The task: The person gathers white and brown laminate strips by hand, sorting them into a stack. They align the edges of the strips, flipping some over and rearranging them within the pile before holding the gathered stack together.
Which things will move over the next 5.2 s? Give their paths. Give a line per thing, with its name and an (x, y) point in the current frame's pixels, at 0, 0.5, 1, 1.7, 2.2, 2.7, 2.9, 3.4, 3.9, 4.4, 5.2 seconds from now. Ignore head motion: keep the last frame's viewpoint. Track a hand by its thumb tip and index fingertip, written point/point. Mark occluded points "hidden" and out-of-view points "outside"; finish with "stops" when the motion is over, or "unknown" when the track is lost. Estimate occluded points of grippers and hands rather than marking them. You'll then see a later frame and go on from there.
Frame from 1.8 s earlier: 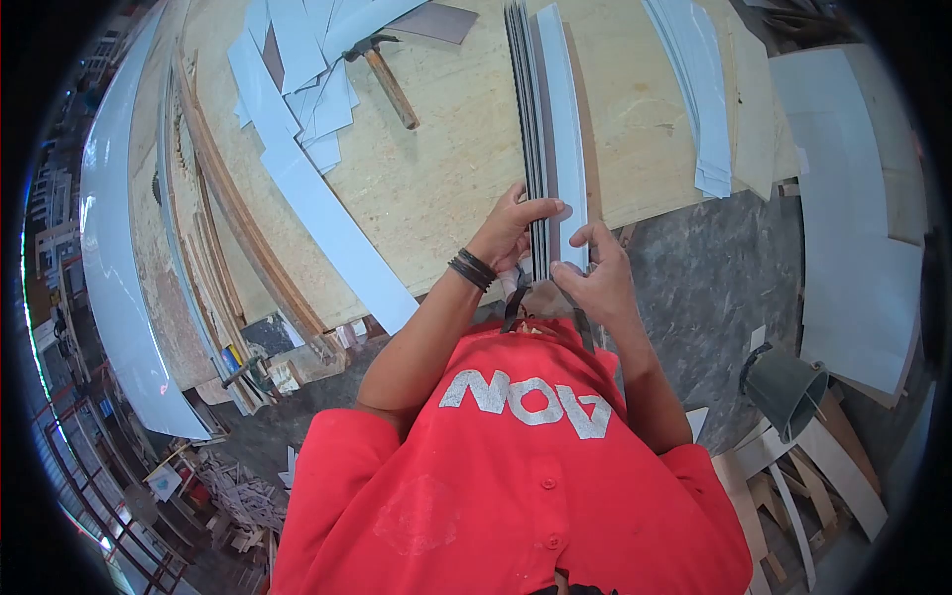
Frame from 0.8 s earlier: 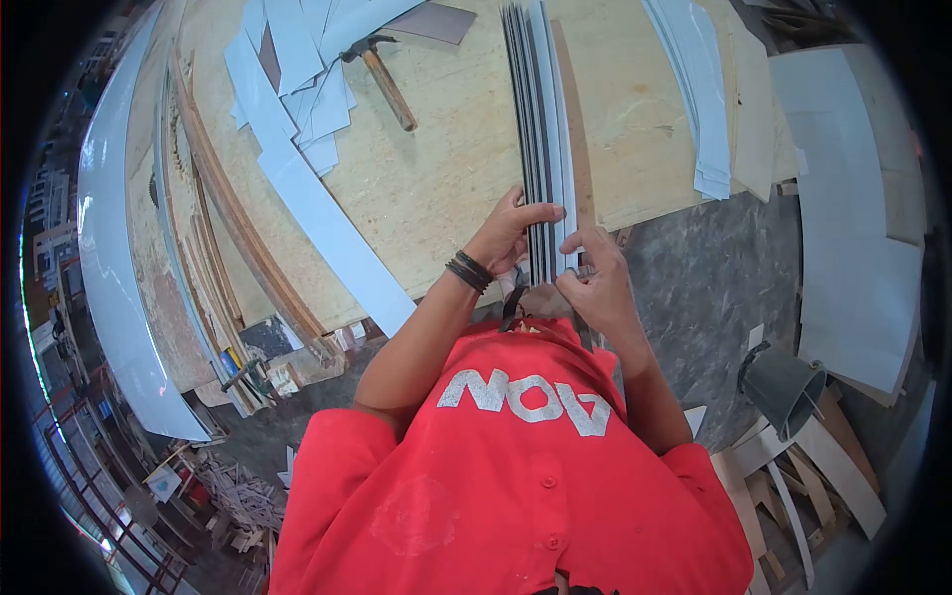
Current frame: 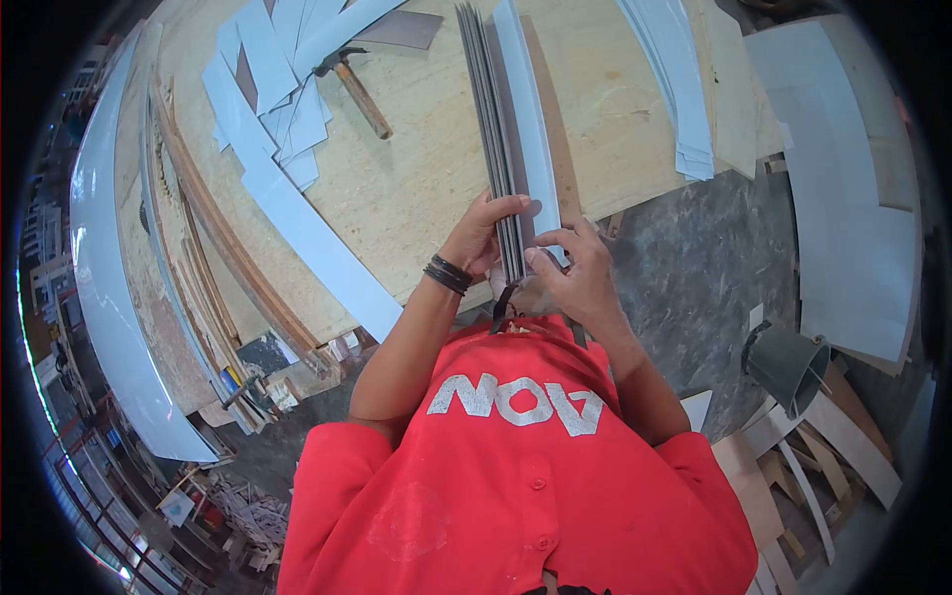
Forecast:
right hand: (535, 255)/(542, 242) (537, 251)/(545, 242) (535, 244)/(546, 240) (536, 234)/(545, 238) (544, 230)/(547, 228) (539, 237)/(548, 222) (542, 234)/(550, 214) (536, 241)/(545, 227) (530, 249)/(545, 227) (547, 243)/(551, 214) (526, 274)/(539, 233)

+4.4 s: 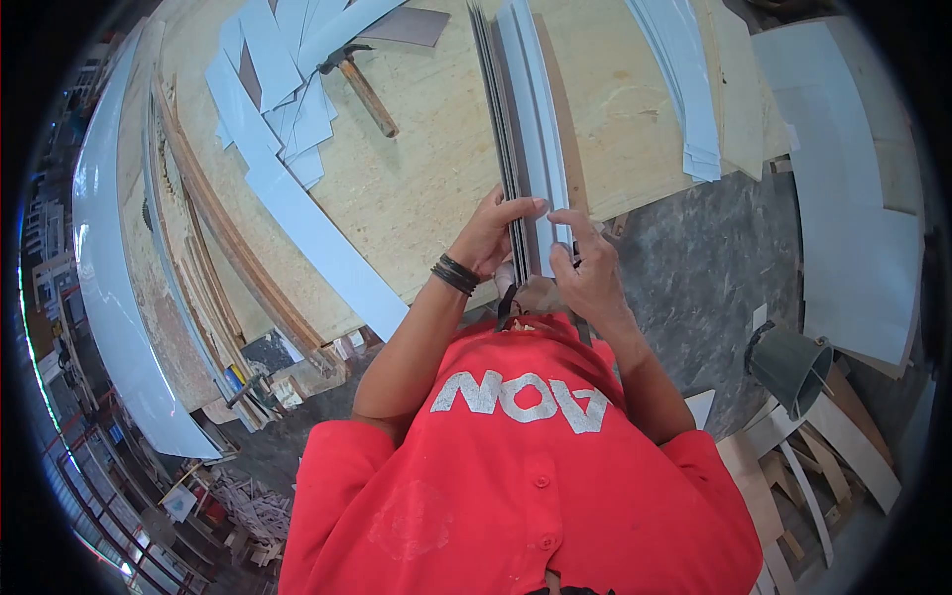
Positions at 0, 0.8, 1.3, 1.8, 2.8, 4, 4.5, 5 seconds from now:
left hand: (536, 198)/(537, 193) (533, 197)/(542, 195) (530, 197)/(541, 196) (517, 183)/(509, 191) (520, 193)/(509, 200) stops
right hand: (556, 246)/(559, 216) (534, 276)/(547, 235) (534, 273)/(546, 243) (534, 268)/(536, 248) (539, 246)/(542, 234) (538, 243)/(539, 231) (547, 241)/(546, 225) (536, 243)/(541, 222)

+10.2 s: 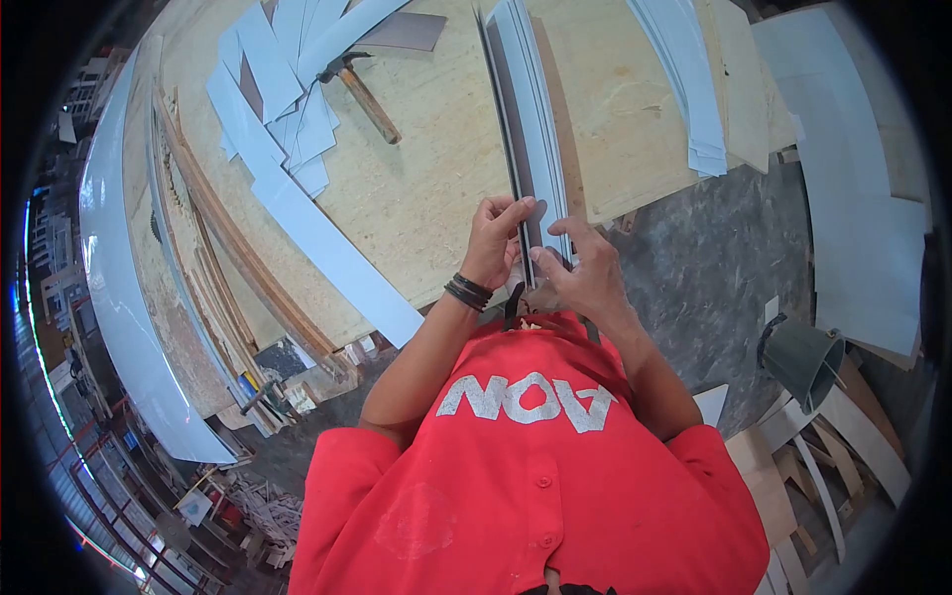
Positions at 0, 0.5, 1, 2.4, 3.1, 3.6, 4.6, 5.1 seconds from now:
stack of white and brown laminate strips: (530, 146) (530, 146) (530, 146) (533, 145) (541, 115) (505, 141) (323, 160) (271, 255)
left hand: (524, 201)/(515, 200) (523, 201)/(515, 201) (523, 200)/(516, 201) (531, 202)/(518, 203) (571, 194)/(556, 187) (531, 161)/(534, 174) (380, 227)/(334, 194) (287, 314)/(304, 268)
right hand: (540, 254)/(557, 232) (542, 252)/(559, 232) (561, 247)/(560, 227) (541, 258)/(554, 238) (573, 230)/(594, 175) (537, 292)/(546, 231) (408, 325)/(414, 243) (363, 333)/(367, 262)

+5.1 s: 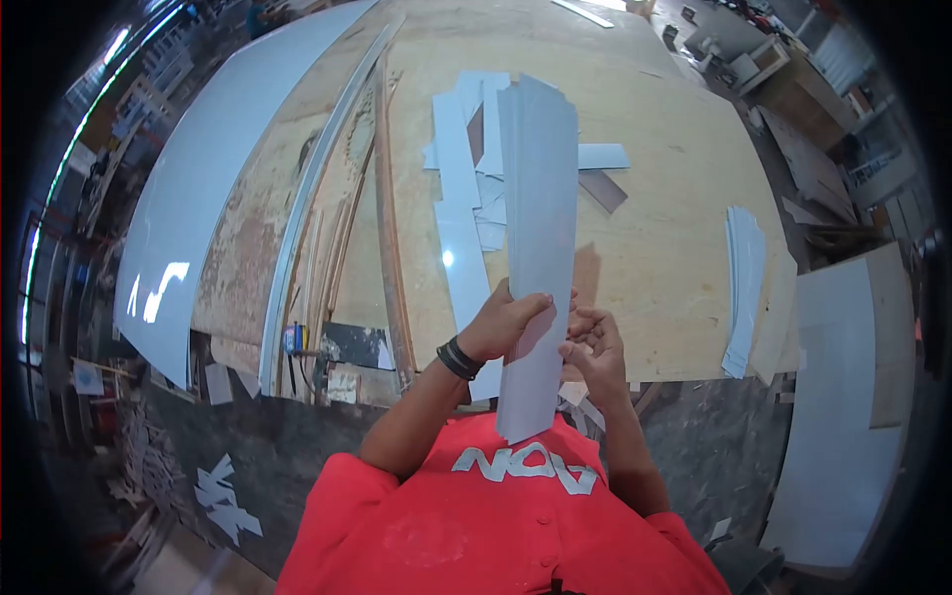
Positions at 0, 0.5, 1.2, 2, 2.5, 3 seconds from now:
stack of white and brown laminate strips: (540, 260) (526, 254) (647, 213) (492, 212) (496, 208) (497, 217)
pair of white laminate strips: hidden hidden hidden (722, 260) (702, 257) (671, 245)
left hand: (545, 298)/(564, 283) (525, 315)/(533, 301) (552, 360)/(573, 288) (507, 298)/(507, 289) (516, 290)/(513, 284) (522, 287)/(520, 282)
right hand: (560, 347)/(578, 310) (558, 318)/(559, 295) (598, 331)/(577, 306) (718, 273)/(711, 263) (714, 261)/(709, 253) (647, 254)/(653, 244)

